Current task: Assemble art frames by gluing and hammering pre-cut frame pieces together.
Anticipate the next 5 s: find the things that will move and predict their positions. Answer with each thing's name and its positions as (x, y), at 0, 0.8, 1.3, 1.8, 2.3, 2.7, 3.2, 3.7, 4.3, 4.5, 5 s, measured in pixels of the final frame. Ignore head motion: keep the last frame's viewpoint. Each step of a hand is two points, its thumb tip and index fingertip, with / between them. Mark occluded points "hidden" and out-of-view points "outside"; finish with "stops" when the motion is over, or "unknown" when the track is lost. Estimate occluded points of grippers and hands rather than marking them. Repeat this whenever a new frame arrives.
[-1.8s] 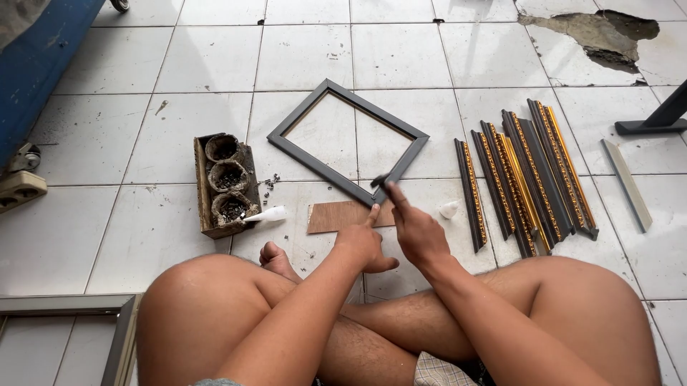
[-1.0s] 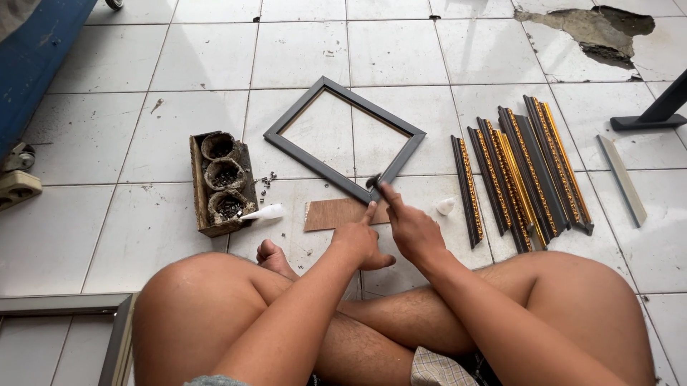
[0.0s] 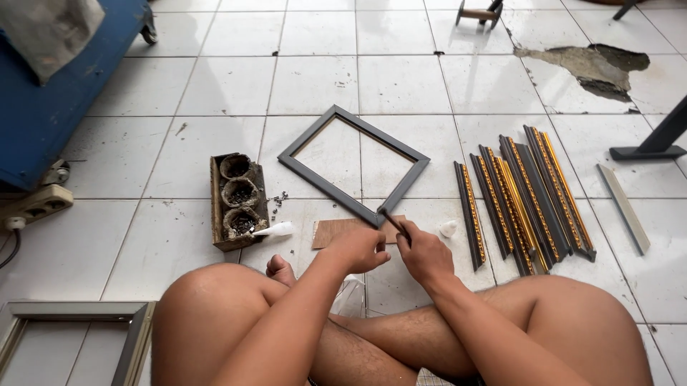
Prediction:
small hammer with wooden handle: (397, 225) hidden hidden hidden (400, 276) stops
tiny metal V-nail: hidden hidden hidden hidden hidden (395, 220) (377, 209) (375, 214) (379, 213) (390, 216) (394, 224)
left hand: (384, 254)/(379, 254) (393, 234)/(377, 239) (374, 185)/(365, 210) (359, 164)/(357, 192) (347, 155)/(348, 175) (372, 252)/(368, 246) (378, 254)/(371, 247) (378, 254)/(373, 246) (377, 250)/(372, 248) (377, 250)/(371, 247) (373, 258)/(366, 254)
right hand: (400, 238)/(400, 226) (354, 246)/(356, 233) (281, 206)/(276, 207) (272, 209)/(270, 210) (350, 209)/(356, 208) (396, 223)/(393, 215) (386, 212)/(378, 205) (379, 218)/(375, 201) (384, 219)/(381, 203) (393, 224)/(391, 211) (397, 228)/(397, 218)

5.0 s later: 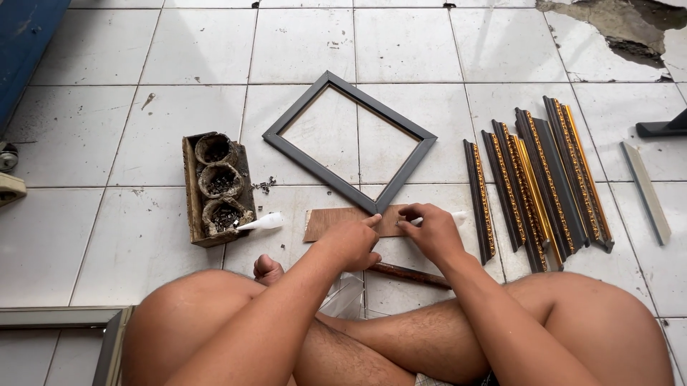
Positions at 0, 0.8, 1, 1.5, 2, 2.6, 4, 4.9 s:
tiny metal V-nail: (399, 218) (393, 193) (379, 203) (377, 205) (377, 207) (376, 212) (375, 201) (377, 207)
left hand: (377, 258)/(368, 251) (378, 265)/(370, 256) (379, 263)/(372, 253) (378, 264)/(373, 250) (378, 264)/(369, 253) (370, 270)/(361, 265) (374, 273)/(369, 255) (372, 272)/(366, 256)
right hand: (403, 222)/(403, 211) (393, 195)/(395, 188) (387, 203)/(379, 197) (385, 208)/(377, 178) (384, 209)/(378, 180) (392, 224)/(393, 207) (377, 202)/(375, 196) (383, 207)/(380, 200)

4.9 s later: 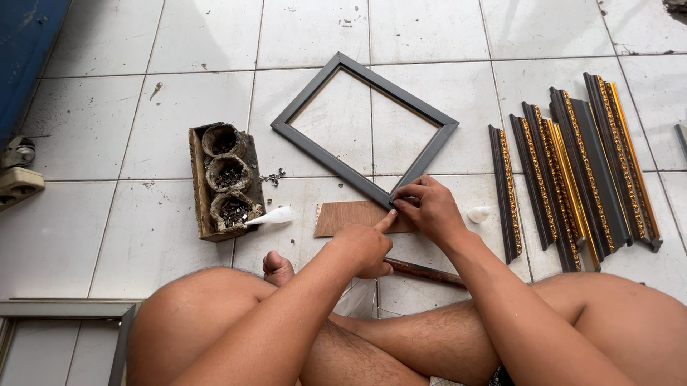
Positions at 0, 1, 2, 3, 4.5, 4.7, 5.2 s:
small hammer with wooden handle: (419, 271) (401, 268) (427, 212) (410, 203) (411, 206) (404, 216) (404, 218)
left hand: (386, 271)/(381, 253) (357, 232)/(348, 241) (412, 261)/(397, 240) (423, 267)/(402, 247) (410, 290)/(390, 258) stops
right hand: (398, 201)/(395, 194) (382, 266)/(382, 254) (431, 218)/(426, 199) (418, 211)/(404, 189) (419, 210)/(406, 185) (413, 219)/(404, 199) (414, 220)/(404, 201)

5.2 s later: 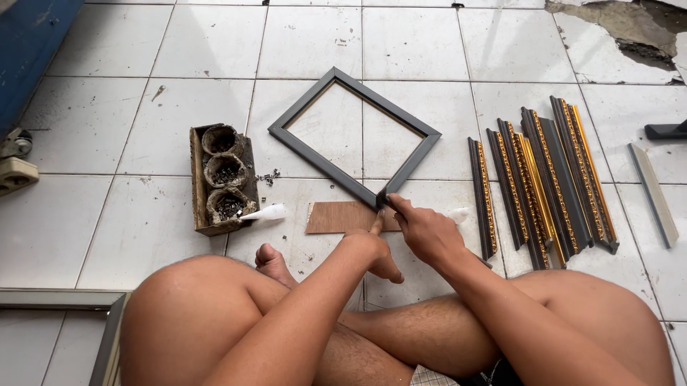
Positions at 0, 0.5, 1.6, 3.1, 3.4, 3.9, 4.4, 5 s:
small hammer with wooden handle: (394, 207) (397, 202) (394, 208) (424, 219) stops
dark gray picture frame: (354, 137) (354, 137) (354, 137) (356, 137) (377, 132) (386, 119) (371, 133) (376, 135)
left hand: (399, 282)/(378, 257) (397, 286)/(379, 258) (398, 282)/(379, 260) (375, 217)/(371, 200) (389, 205)/(384, 187) (346, 163)/(324, 129) (352, 180)/(327, 174) (367, 223)/(369, 195)
right hand: (402, 216)/(393, 199) (405, 209)/(393, 190) (400, 217)/(391, 201) (400, 214)/(405, 223) (414, 170)/(404, 188) (444, 162)/(437, 172) (393, 201)/(393, 202) (407, 215)/(405, 200)

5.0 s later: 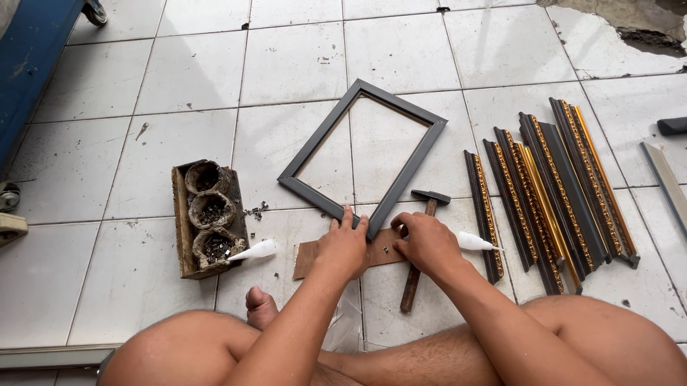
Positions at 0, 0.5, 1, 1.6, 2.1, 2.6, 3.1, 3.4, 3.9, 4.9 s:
dark gray picture frame: (363, 158) (364, 168) (361, 177) (361, 177) (361, 177) (361, 177) (361, 177) (361, 177) (361, 177) (360, 169)
small white glue bottle: (473, 242) (473, 242) (473, 242) (471, 247) (464, 245) (462, 242) (457, 242) (457, 242) (462, 241) (462, 237)
thin brown plywood strip: (352, 253) (351, 259) (351, 259) (351, 259) (351, 259) (351, 259) (351, 259) (351, 259) (351, 259) (334, 260)
tiny metal V-nail: (385, 249) (385, 249) (385, 249) (385, 249) (385, 249) (385, 249) (385, 249) (385, 249) (385, 249) (379, 262)
left hand: (360, 252)/(361, 221) (372, 265)/(368, 243) (328, 257)/(313, 272) (341, 303)/(328, 301) (339, 307)/(326, 303) (339, 309)/(325, 304) (339, 311)/(326, 303) (338, 314)/(325, 305) (337, 319)/(322, 306) (367, 291)/(366, 279)
right hand: (400, 243)/(397, 226) (411, 240)/(409, 223) (516, 252)/(522, 234) (488, 263)/(489, 242) (483, 250)/(483, 237) (473, 240)/(479, 228) (469, 241)/(473, 226) (461, 249)/(461, 225) (464, 245)/(461, 232) (382, 277)/(386, 271)

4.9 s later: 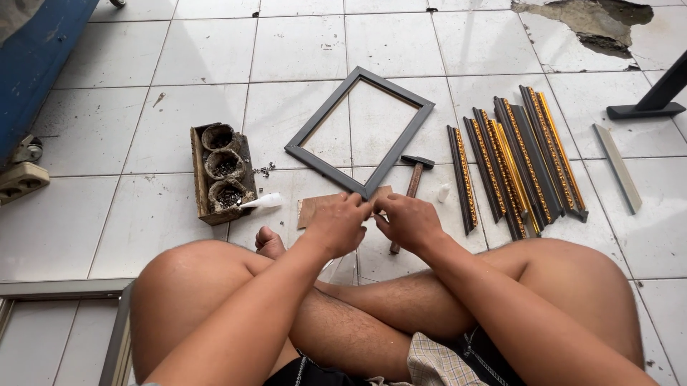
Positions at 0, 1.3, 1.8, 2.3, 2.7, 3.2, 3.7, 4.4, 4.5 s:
small hammer with wooden handle: (411, 191) (411, 191) (411, 191) (411, 191) (412, 201) (407, 162) (386, 191) (382, 181) (379, 191)
thin brown plywood strip: (335, 207) (343, 206) (343, 206) (343, 206) (343, 206) (349, 204) (340, 203) stops
tiny metal V-nail: (374, 211) (364, 184) (366, 182) (365, 186) (365, 186) (365, 186) (365, 186) (365, 186) hidden
left hand: (363, 228)/(363, 219) (373, 240)/(366, 224) (373, 240)/(366, 225) (370, 240)/(366, 229) (362, 252)/(362, 220) (364, 246)/(363, 215) (371, 231)/(373, 207) (363, 245)/(365, 215) (364, 246)/(364, 216)
right hand: (376, 217)/(380, 213) (371, 187)/(368, 183) (372, 187)/(368, 182) (391, 196)/(396, 193) (401, 224)/(418, 196) (395, 188)/(412, 176) (384, 200)/(386, 204) (388, 197)/(382, 168) (386, 206)/(378, 183)

